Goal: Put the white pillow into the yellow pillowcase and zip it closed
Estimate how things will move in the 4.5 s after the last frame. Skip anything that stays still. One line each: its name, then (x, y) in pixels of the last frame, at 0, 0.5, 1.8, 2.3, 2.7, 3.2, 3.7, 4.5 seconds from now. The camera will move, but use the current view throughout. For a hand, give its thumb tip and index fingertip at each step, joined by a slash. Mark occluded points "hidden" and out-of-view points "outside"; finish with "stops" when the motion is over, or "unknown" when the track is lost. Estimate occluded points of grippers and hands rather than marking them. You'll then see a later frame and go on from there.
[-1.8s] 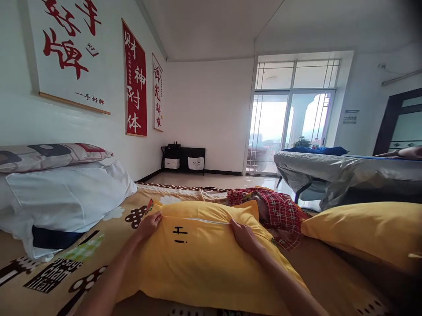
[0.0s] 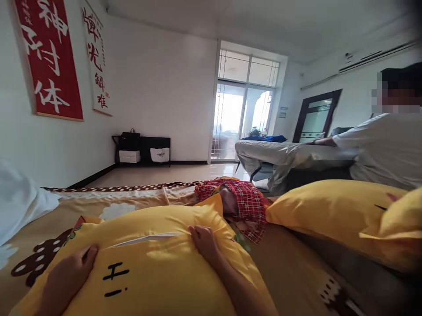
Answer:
yellow "Hi" pillowcase with white pillow inside: (152, 268) (144, 294) (158, 239) (162, 272) outside outside (146, 285) (142, 300)
left hand: (96, 247)/(95, 257) (57, 206)/(44, 240) (92, 234)/(98, 252) unknown
right hand: (188, 225)/(195, 241) (207, 185)/(224, 207) (195, 221)/(198, 232) (198, 195)/(207, 211) (220, 201)/(231, 223) (210, 219)/(224, 246) (187, 233)/(194, 250) (187, 235)/(194, 252)

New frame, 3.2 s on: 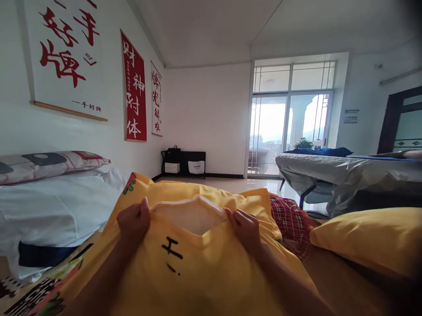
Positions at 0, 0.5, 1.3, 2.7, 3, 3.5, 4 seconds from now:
yellow "Hi" pillowcase with white pillow inside: (196, 255) (196, 259) (194, 266) (195, 248) stops
left hand: (140, 205)/(136, 228) (163, 223)/(161, 237) (161, 226)/(156, 242) (163, 219)/(158, 234) (159, 218)/(151, 232) (162, 221)/(155, 236) (162, 220)/(156, 236)
right hand: (239, 209)/(249, 229) (224, 231)/(230, 247) (224, 231)/(230, 248) (222, 223)/(232, 236) (225, 221)/(235, 234) (223, 223)/(234, 235) (222, 223)/(233, 236)

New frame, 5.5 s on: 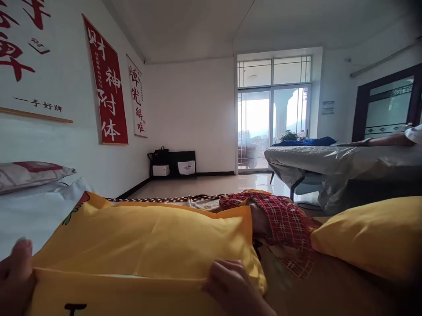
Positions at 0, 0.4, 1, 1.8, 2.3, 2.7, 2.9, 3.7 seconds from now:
yellow "Hi" pillowcase with white pillow inside: (135, 276) (144, 297) (137, 297) (137, 310) (154, 309) (162, 299) (163, 299) (141, 311)
right hand: (205, 276)/(215, 288) (193, 281)/(199, 280) (200, 282)/(200, 293) (207, 263)/(201, 265) (210, 251)/(207, 261) (210, 252)/(206, 262) (211, 252)/(206, 262) (200, 242)/(193, 244)

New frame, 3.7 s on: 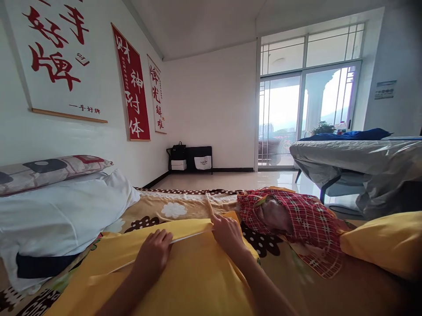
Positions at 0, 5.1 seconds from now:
yellow "Hi" pillowcase with white pillow inside: (175, 272) (165, 278)
left hand: (168, 247)/(174, 248) (197, 292)/(225, 294)

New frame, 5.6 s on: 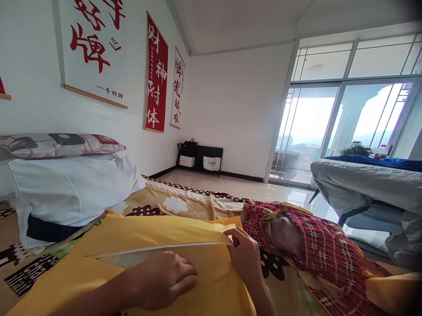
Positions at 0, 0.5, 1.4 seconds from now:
yellow "Hi" pillowcase with white pillow inside: (158, 272) (164, 274) (163, 258)
left hand: (197, 280)/(190, 297) (151, 255)/(161, 238) (143, 248)/(151, 248)
right hand: (230, 241)/(223, 236) (232, 243)/(225, 238) (247, 241)/(238, 227)

